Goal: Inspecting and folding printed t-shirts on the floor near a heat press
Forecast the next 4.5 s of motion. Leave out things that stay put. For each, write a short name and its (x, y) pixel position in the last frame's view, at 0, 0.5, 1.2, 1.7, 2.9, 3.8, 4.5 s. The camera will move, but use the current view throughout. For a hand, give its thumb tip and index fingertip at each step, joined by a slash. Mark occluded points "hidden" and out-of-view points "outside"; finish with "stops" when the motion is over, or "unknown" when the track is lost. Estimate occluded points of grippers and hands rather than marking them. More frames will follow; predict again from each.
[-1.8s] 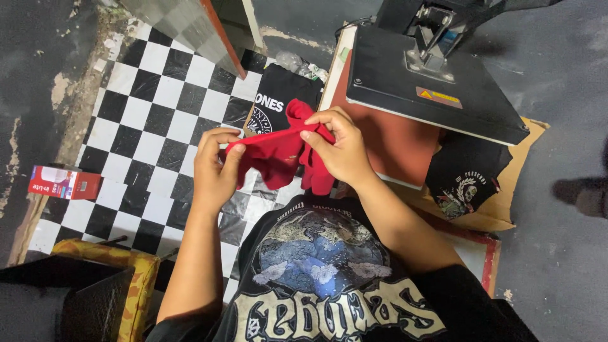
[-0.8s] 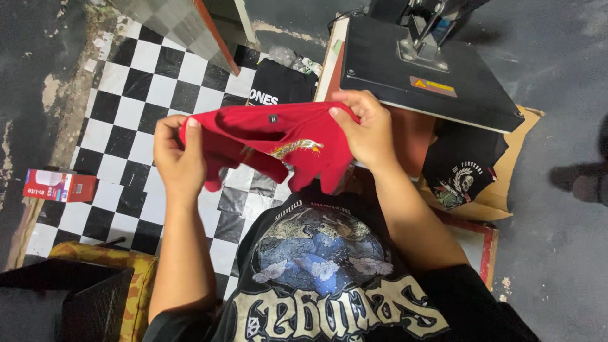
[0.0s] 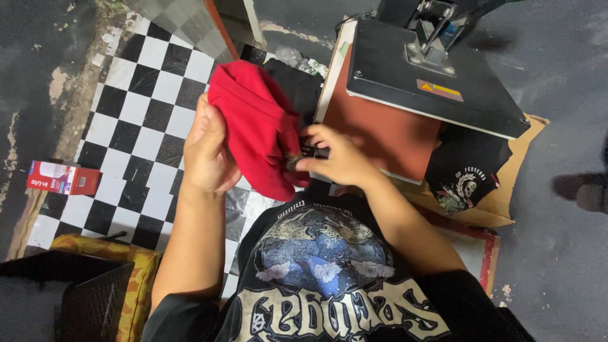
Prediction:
red printed t-shirt: (258, 128) (237, 144) (286, 155) (285, 162) (307, 159) (332, 149) (319, 154)
left hand: (208, 109)/(228, 98) (152, 108)/(150, 109) (277, 155)/(272, 150) (271, 153)/(265, 150) (299, 152)/(296, 141) (319, 136)/(323, 131) (303, 139)/(304, 133)
right hand: (297, 167)/(308, 133) (304, 146)/(304, 143) (291, 157)/(290, 148) (304, 159)/(304, 153) (313, 153)/(318, 145) (340, 159)/(342, 145) (331, 154)/(334, 146)

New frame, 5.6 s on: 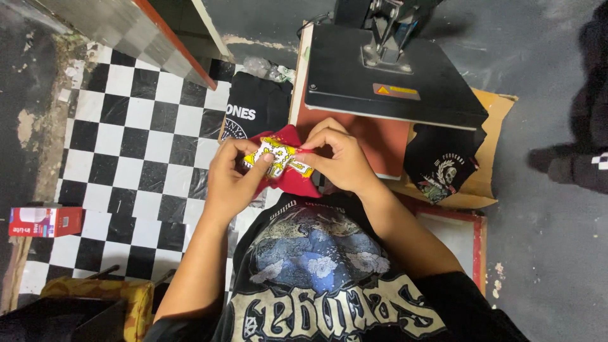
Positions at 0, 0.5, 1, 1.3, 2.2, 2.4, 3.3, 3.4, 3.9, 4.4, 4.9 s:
red printed t-shirt: (283, 161) (281, 154) (285, 164) (289, 166) (287, 173) (287, 170) (292, 162) (292, 164) (295, 166) (284, 154) (285, 161)
left hand: (271, 158)/(259, 152) (265, 161)/(252, 150) (271, 164)/(262, 156) (268, 164)/(266, 162) (268, 171)/(269, 164) (265, 162)/(266, 158) (278, 161)/(271, 145) (276, 158)/(276, 147) (277, 159)/(275, 157) (277, 160)/(271, 152) (277, 166)/(273, 160)
right hand: (297, 159)/(301, 149) (300, 153)/(305, 145) (306, 152)/(311, 148) (306, 157)/(310, 151) (306, 162)/(309, 158) (304, 153)/(303, 147) (311, 148)/(310, 140) (308, 149)/(308, 139) (307, 151)/(306, 144) (294, 157)/(294, 154) (289, 167)/(294, 155)

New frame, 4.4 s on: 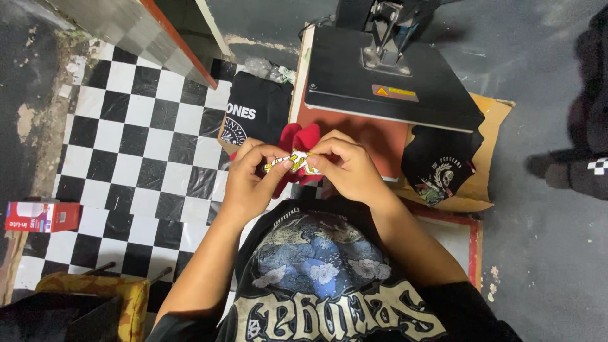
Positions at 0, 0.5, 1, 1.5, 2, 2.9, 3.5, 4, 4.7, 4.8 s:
red printed t-shirt: (298, 158) (298, 165) (299, 169) (300, 170) (289, 161) (283, 159) (288, 164) (290, 159) (296, 168) (294, 177)
left hand: (291, 163)/(285, 155) (291, 169)/(287, 163) (296, 179)/(291, 169) (284, 162)/(285, 160) (264, 153)/(273, 155) (273, 163)/(260, 153) (261, 173)/(254, 156) (255, 153)/(253, 155) (297, 169)/(288, 170) (292, 170)/(283, 164)
right hand: (308, 161)/(308, 157) (303, 170)/(308, 158) (304, 171)/(305, 167) (312, 152)/(326, 143) (299, 168)/(310, 146) (313, 147)/(309, 138) (319, 145)/(323, 132) (324, 143)/(322, 135) (300, 171)/(301, 153) (303, 167)/(306, 158)

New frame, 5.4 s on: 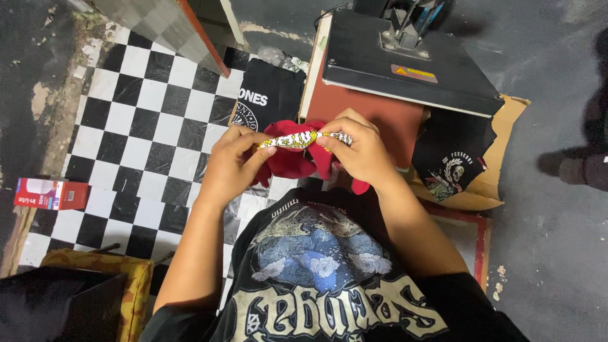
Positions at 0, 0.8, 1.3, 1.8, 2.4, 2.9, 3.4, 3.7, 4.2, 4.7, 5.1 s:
red printed t-shirt: (295, 150) (299, 155) (295, 151) (288, 153) (295, 145) (292, 142) (300, 147) (300, 145) (289, 158) (282, 151) (277, 150)
left hand: (274, 152)/(272, 141) (271, 169)/(266, 158) (270, 148)/(262, 141) (262, 135)/(262, 143) (247, 142)/(245, 131) (246, 139)/(244, 134) (260, 146)/(256, 135) (278, 147)/(278, 143) (284, 149)/(282, 149) (260, 139)/(258, 139) (269, 139)/(266, 141)
right hand: (319, 140)/(320, 135) (325, 136)/(326, 128) (310, 142)/(313, 137) (316, 154)/(321, 136) (339, 137)/(335, 133) (329, 137)/(331, 131) (330, 138)/(330, 129) (318, 144)/(317, 131) (303, 151)/(300, 148) (311, 150)/(310, 149) (295, 148)/(295, 144)

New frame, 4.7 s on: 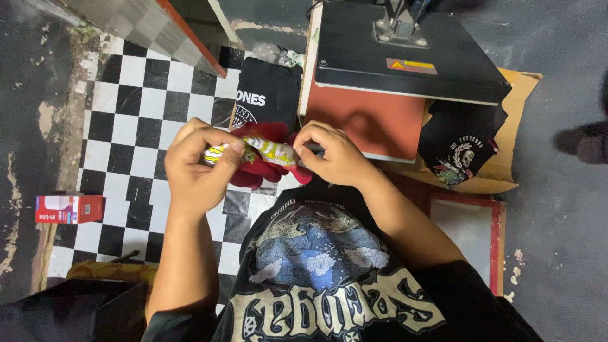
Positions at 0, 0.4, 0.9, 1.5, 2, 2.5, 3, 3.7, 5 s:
red printed t-shirt: (266, 154) (260, 154) (272, 152) (287, 151) (299, 157) (305, 163) (287, 158) (278, 154) (290, 141)
left hand: (240, 144)/(237, 145) (250, 143)/(246, 146) (245, 138)/(248, 130) (282, 151)/(276, 147) (296, 157)/(285, 153) (306, 160)/(297, 153) (267, 141)/(263, 137) (252, 134)/(249, 129) (277, 131)/(280, 126)
right hand: (298, 150)/(296, 148) (280, 150)/(280, 145) (285, 150)/(284, 147) (292, 149)/(292, 147) (304, 151)/(307, 154) (312, 155)/(312, 155) (315, 157)/(319, 150) (302, 146)/(296, 143) (304, 143)/(299, 138)

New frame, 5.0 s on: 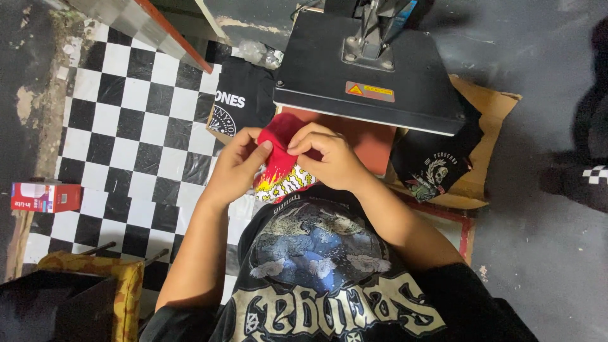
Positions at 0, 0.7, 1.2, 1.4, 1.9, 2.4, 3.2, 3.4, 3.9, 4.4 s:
red printed t-shirt: (283, 157) (271, 168) (272, 167) (271, 165) (282, 166) (268, 156) (265, 178) (270, 179) (274, 178) (279, 177)
left hand: (271, 146)/(273, 141) (268, 186)/(275, 178) (269, 182)/(267, 173) (262, 183)/(260, 174) (253, 182)/(251, 181) (242, 180)/(242, 186) (255, 160)/(248, 157) (259, 162)/(258, 160) (255, 162)/(262, 167) (257, 158)/(266, 165)
right hand: (296, 158)/(292, 154) (282, 177)/(274, 167) (288, 178)/(290, 172) (292, 176)/(294, 172) (314, 151)/(317, 142) (294, 143)/(293, 132) (280, 176)/(277, 149) (283, 161)/(282, 157) (278, 171)/(278, 167) (280, 177)/(284, 172)

